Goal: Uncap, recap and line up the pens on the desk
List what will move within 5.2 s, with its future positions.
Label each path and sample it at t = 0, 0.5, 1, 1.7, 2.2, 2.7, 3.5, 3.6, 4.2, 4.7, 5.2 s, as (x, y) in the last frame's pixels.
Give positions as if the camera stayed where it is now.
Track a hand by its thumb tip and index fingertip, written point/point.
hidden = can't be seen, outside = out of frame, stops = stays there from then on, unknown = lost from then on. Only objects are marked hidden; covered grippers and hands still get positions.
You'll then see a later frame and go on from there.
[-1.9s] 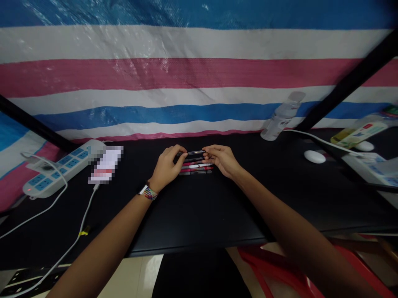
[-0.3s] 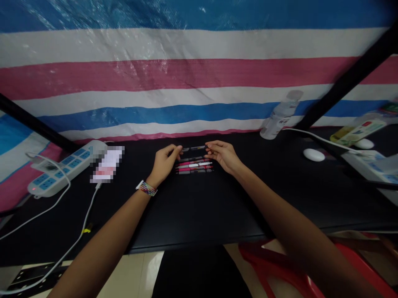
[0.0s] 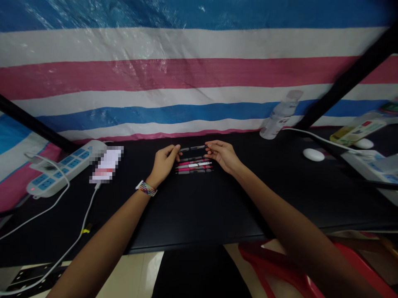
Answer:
left hand: (182, 147)/(182, 152) (178, 146)/(177, 143) (175, 146)/(175, 142) (173, 140)/(174, 151) (176, 142)/(177, 155) (178, 144)/(182, 146) (180, 151)/(183, 140) (179, 149)/(183, 142) (182, 149)/(183, 147) stops
right hand: (205, 143)/(207, 144) (209, 142)/(211, 141) (215, 140)/(214, 140) (218, 139)/(218, 139) (210, 142)/(210, 142) (205, 143)/(206, 144) (205, 143)/(205, 144) (205, 143)/(205, 144) (206, 143)/(206, 144) (210, 140)/(205, 139) (210, 145)/(206, 137)

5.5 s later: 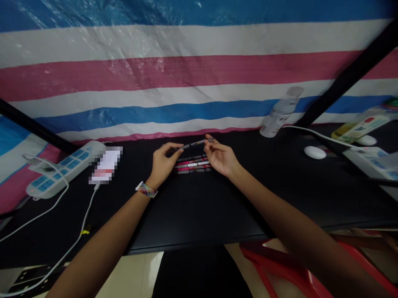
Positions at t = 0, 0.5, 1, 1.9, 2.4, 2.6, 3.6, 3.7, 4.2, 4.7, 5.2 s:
black gel pen: (194, 144) (195, 144) (195, 144) (195, 145) (195, 145) (194, 145) (193, 155) stops
left hand: (182, 148)/(183, 146) (183, 149)/(184, 146) (183, 149)/(184, 147) (183, 150)/(184, 147) (183, 149)/(184, 147) (182, 147)/(183, 150) (181, 156)/(184, 157) (182, 155)/(184, 156) (181, 147)/(184, 150) (180, 148)/(185, 152) (183, 149)/(187, 153)
right hand: (208, 141)/(206, 137) (211, 138)/(206, 135) (212, 138)/(207, 135) (213, 139)/(207, 135) (212, 139)/(206, 137) (207, 140)/(205, 141) (209, 152)/(200, 152) (208, 153)/(201, 153) (202, 149)/(197, 147) (201, 150)/(196, 150) (200, 152)/(196, 153)

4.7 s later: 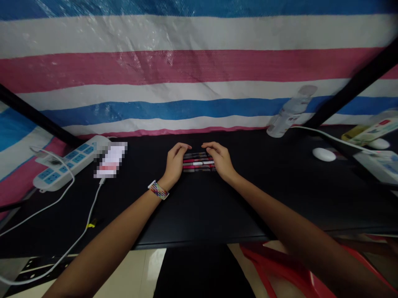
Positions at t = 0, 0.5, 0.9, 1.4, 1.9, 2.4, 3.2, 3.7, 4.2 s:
black gel pen: (198, 171) (198, 171) (191, 173) (193, 177) (199, 163) (202, 147) (200, 147) (202, 149) (200, 151)
left hand: (186, 145)/(191, 150) (188, 146)/(192, 151) (184, 146)/(189, 150) (183, 145)/(188, 149) (197, 154)/(198, 156) (190, 148)/(193, 148) (188, 148)/(188, 154) (193, 152)/(196, 151) (190, 149)/(191, 157)
right hand: (207, 148)/(201, 147) (206, 150)/(201, 151) (195, 168)/(195, 174) (193, 176)/(194, 176) (197, 166)/(198, 169) (213, 142)/(211, 147) (210, 143)/(212, 146) (211, 146)/(212, 146) (209, 148)/(211, 147)

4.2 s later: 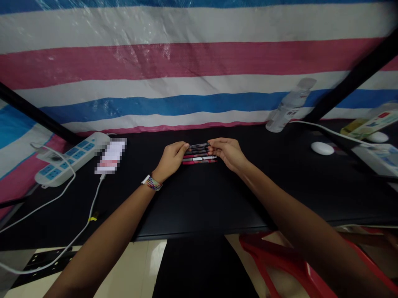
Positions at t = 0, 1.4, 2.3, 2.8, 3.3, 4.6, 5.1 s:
black gel pen: (198, 146) (198, 140) stops
left hand: (189, 144)/(190, 153) (187, 139)/(184, 140) (178, 139)/(178, 135) (179, 139)/(178, 135) (184, 142)/(184, 138) (184, 141)/(184, 133) (185, 141)/(187, 140)
right hand: (208, 143)/(209, 142) (212, 136)/(214, 137) (221, 134)/(220, 133) (219, 134)/(220, 134) (213, 137)/(213, 137) stops

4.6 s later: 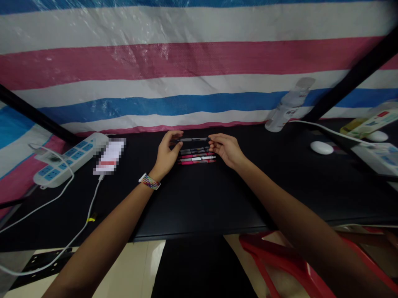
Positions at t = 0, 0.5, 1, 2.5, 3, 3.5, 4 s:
right hand: (210, 138)/(210, 137) (210, 139)/(211, 137) (213, 135)/(209, 131) (211, 137)/(209, 129) (216, 133)/(211, 129) stops

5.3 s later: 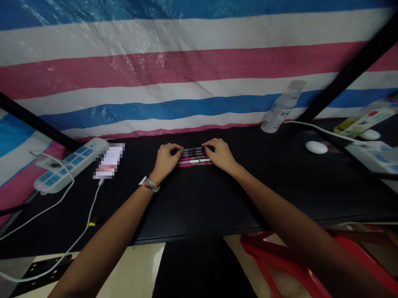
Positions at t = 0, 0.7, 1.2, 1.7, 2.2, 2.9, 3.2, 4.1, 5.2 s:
red gel pen: (195, 165) (195, 165) (199, 166) (199, 161) (194, 147) (193, 146) (193, 145) (190, 145) (195, 139)
left hand: (181, 150)/(184, 149) (186, 153)/(188, 149) (194, 168)/(196, 165) (197, 162)/(197, 161) (192, 150)/(191, 148) (187, 147)/(187, 147) (184, 143)/(184, 147) (180, 139)/(177, 157) (181, 142)/(180, 142)

